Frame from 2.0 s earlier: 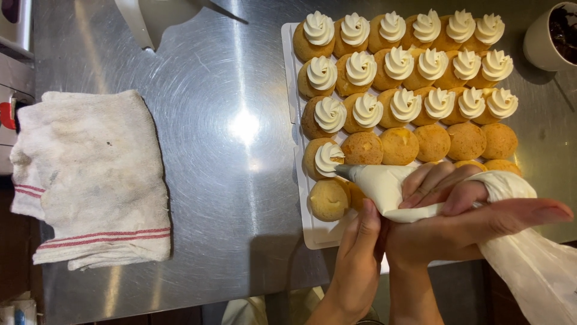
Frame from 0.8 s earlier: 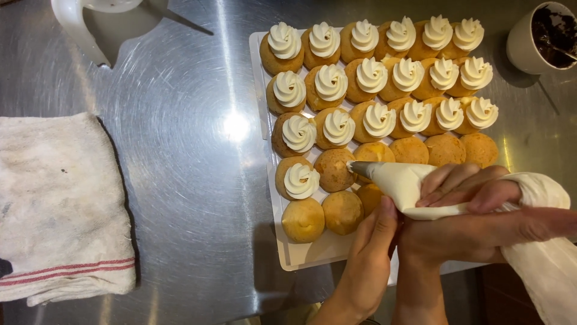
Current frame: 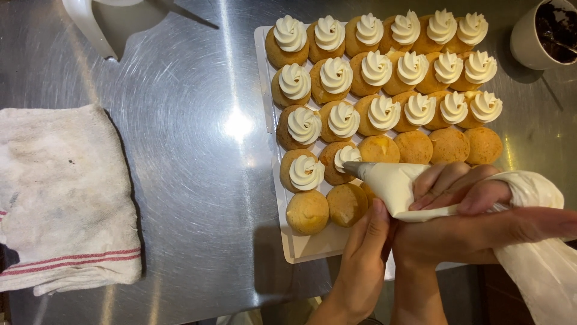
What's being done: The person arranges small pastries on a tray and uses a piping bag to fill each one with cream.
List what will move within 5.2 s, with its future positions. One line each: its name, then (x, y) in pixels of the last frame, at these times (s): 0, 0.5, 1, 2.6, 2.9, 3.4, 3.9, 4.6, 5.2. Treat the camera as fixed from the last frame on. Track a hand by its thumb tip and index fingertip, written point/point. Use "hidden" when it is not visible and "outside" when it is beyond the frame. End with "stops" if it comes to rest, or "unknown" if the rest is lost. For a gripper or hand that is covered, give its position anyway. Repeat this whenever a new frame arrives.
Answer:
white piping bag with metal tip: (473, 195) (476, 204) (490, 195) (532, 274) (528, 239) (501, 178) (490, 179) (484, 180) (483, 192)
left hand: (377, 202)/(413, 196) (380, 208)/(416, 198) (389, 200)/(425, 192) outside (439, 211)/(465, 200) (450, 255)/(415, 192) (466, 250)/(414, 175) (449, 251)/(405, 179) (447, 268)/(405, 190)
right hand: (553, 227)/(461, 218) (562, 239)/(464, 233) (574, 224)/(475, 222) (530, 209)/(470, 214) (535, 212)/(468, 196) (545, 143)/(467, 178) (531, 153)/(450, 177) (526, 160)/(440, 184) (522, 173)/(438, 201)

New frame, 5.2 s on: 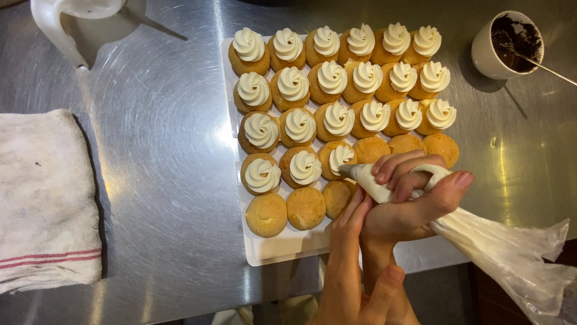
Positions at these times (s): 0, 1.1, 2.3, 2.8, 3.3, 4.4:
white piping bag with metal tip: (435, 197) (471, 174) (472, 175) (471, 185) (481, 182) (526, 171)
left hand: (394, 269)/(368, 196) (426, 252)/(401, 184) (431, 242)/(405, 179) (430, 255)/(403, 193) (442, 248)/(414, 188) (482, 231)/(450, 173)
right hand: (465, 178)/(397, 206) (532, 155)/(443, 179) (516, 157)/(436, 186) (507, 167)/(437, 200) (521, 166)/(446, 197) outside/(487, 184)

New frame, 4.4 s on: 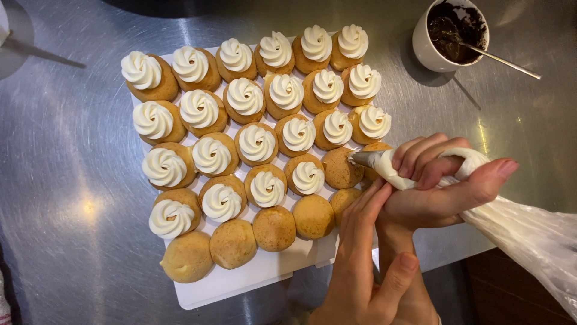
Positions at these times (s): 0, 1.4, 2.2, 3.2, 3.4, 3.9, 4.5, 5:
white piping bag with metal tip: (460, 182) (468, 185) (503, 176) (490, 189) (494, 191) (502, 187) (552, 202) (464, 249)
left hand: (411, 257)/(389, 185) (420, 260)/(395, 190) (452, 245)/(426, 181) (441, 267)/(411, 197) (443, 268)/(414, 199) (456, 261)/(425, 194) (401, 283)/(393, 245) (330, 228)/(321, 247)
right hand: (512, 169)/(426, 196) (519, 174)/(431, 199) (570, 178)/(468, 191) (558, 186)/(457, 205) (559, 188)/(459, 206) (573, 185)/(469, 203) outside/(538, 206) (498, 243)/(469, 241)

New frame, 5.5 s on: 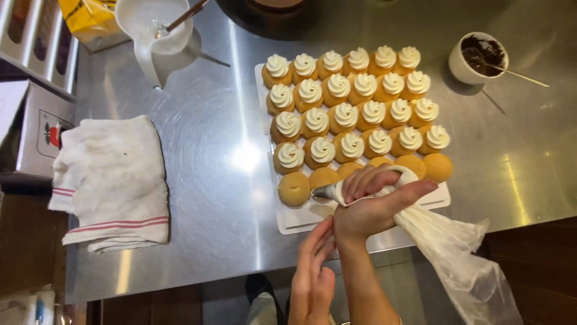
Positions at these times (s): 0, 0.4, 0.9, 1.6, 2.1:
white piping bag with metal tip: (397, 197) (378, 196) (375, 192) (374, 205) (383, 206)
left hand: (325, 266)/(325, 220) (331, 247)/(324, 201) (327, 244)/(324, 198) (319, 258)/(323, 208) (329, 260)/(330, 211)
right hand: (432, 190)/(372, 199) (406, 203)/(356, 205) (400, 202)/(359, 203) (399, 217)/(355, 220) (408, 215)/(363, 222)

